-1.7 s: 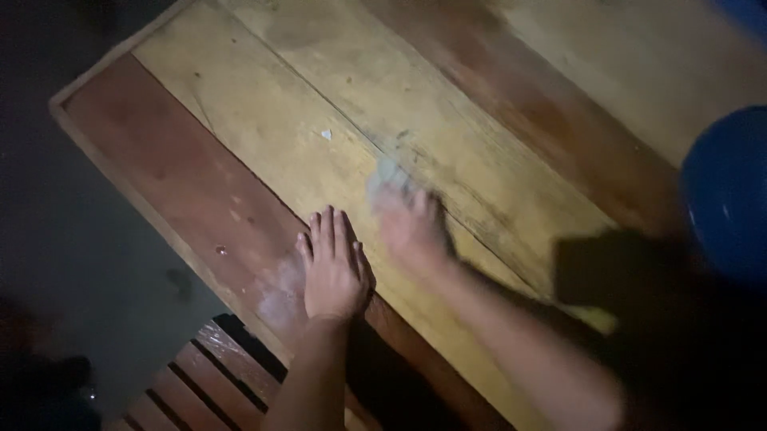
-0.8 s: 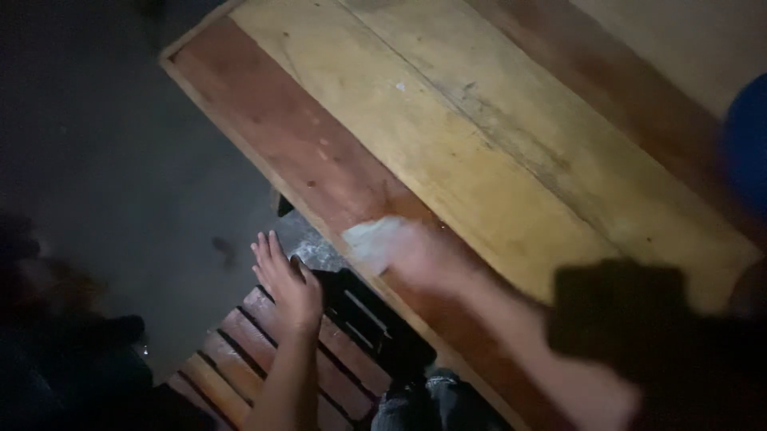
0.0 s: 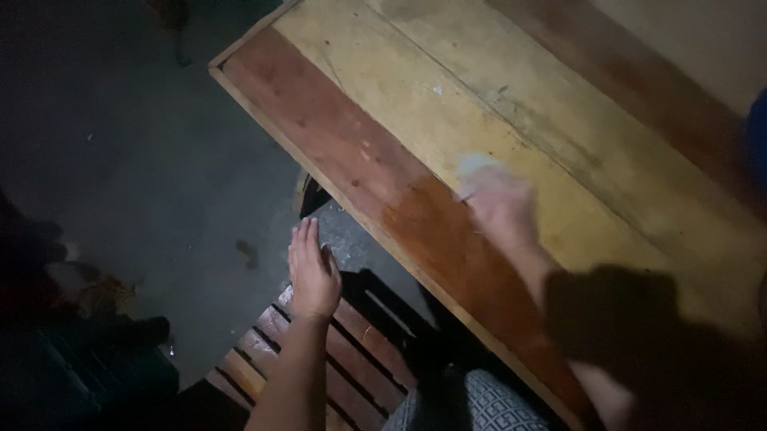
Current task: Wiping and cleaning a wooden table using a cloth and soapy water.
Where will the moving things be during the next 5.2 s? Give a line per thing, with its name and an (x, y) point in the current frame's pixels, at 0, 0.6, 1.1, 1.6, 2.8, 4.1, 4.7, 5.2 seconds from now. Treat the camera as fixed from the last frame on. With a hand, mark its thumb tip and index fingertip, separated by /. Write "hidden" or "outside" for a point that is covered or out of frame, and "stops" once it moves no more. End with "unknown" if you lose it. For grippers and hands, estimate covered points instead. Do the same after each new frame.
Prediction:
small pale cleaning cloth: (477, 174) (465, 227) (474, 295) (662, 306) (658, 261) (467, 126) (449, 21) outside
left hand: (328, 250)/(313, 219) (356, 255)/(351, 224) (433, 292)/(438, 261) (448, 314)/(448, 276) (411, 264)/(409, 217) (394, 155)/(356, 132) (378, 130)/(356, 108) (377, 128)/(354, 106)
right hand: (471, 195)/(465, 190) (482, 245)/(469, 237) (493, 319)/(484, 301) (645, 331)/(649, 303) (644, 288)/(647, 261) (470, 124)/(465, 133) (455, 50)/(451, 44) (453, 4)/(449, 8)

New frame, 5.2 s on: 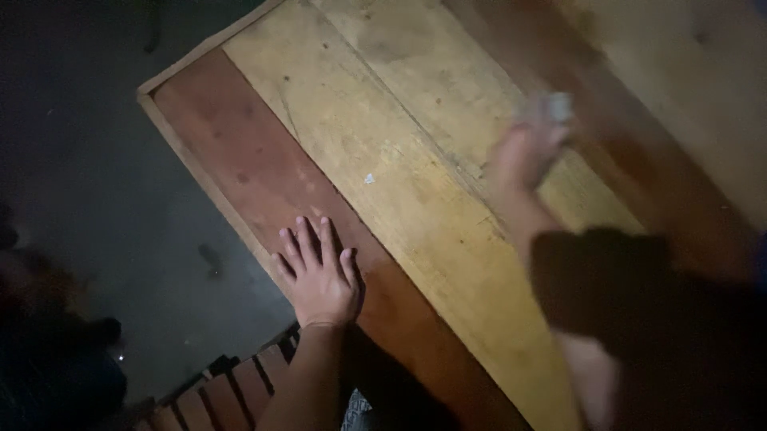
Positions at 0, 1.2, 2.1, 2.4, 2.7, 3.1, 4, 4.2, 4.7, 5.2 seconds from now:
small pale cleaning cloth: (550, 113) (438, 206) (468, 205) (266, 268) (419, 190) (299, 224) (403, 266) (565, 259) (396, 265) (362, 245)
left hand: (346, 249)/(322, 217) (234, 320)/(207, 299) (239, 293)/(226, 266) (256, 262)/(229, 241) (261, 249)/(218, 237) (258, 244)/(213, 233) (270, 234)/(218, 224) (286, 236)/(237, 219) (291, 242)/(270, 208) (296, 242)/(278, 207)
right hand: (456, 117)/(452, 116) (424, 233)/(428, 214) (444, 235)/(460, 210) (285, 292)/(256, 275) (419, 208)/(417, 196) (315, 252)/(311, 234) (379, 286)/(370, 278) (375, 286)/(369, 269) (400, 275)/(393, 257) (370, 278)/(361, 265)

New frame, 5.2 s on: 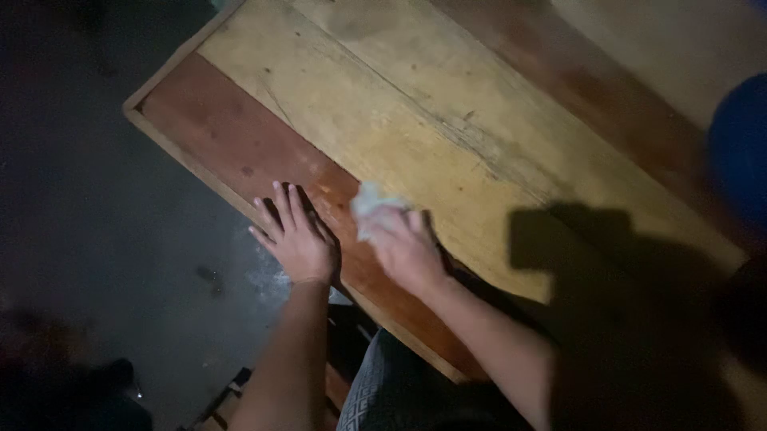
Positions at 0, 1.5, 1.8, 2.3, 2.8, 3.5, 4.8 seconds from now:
small pale cleaning cloth: (375, 207) (397, 212) (519, 200) (515, 253) (486, 297) (559, 243) (670, 188)
left hand: (313, 217)/(291, 186) (313, 213)/(293, 180) (320, 208)/(295, 182) (427, 271)/(403, 232) (431, 270)/(406, 233) (436, 250)/(410, 211) (582, 214)/(566, 167)
right hand: (387, 235)/(377, 225) (410, 234)/(390, 233) (470, 241)/(465, 215) (521, 276)/(507, 270) (499, 326)/(489, 311) (564, 272)/(554, 256) (658, 215)/(671, 187)

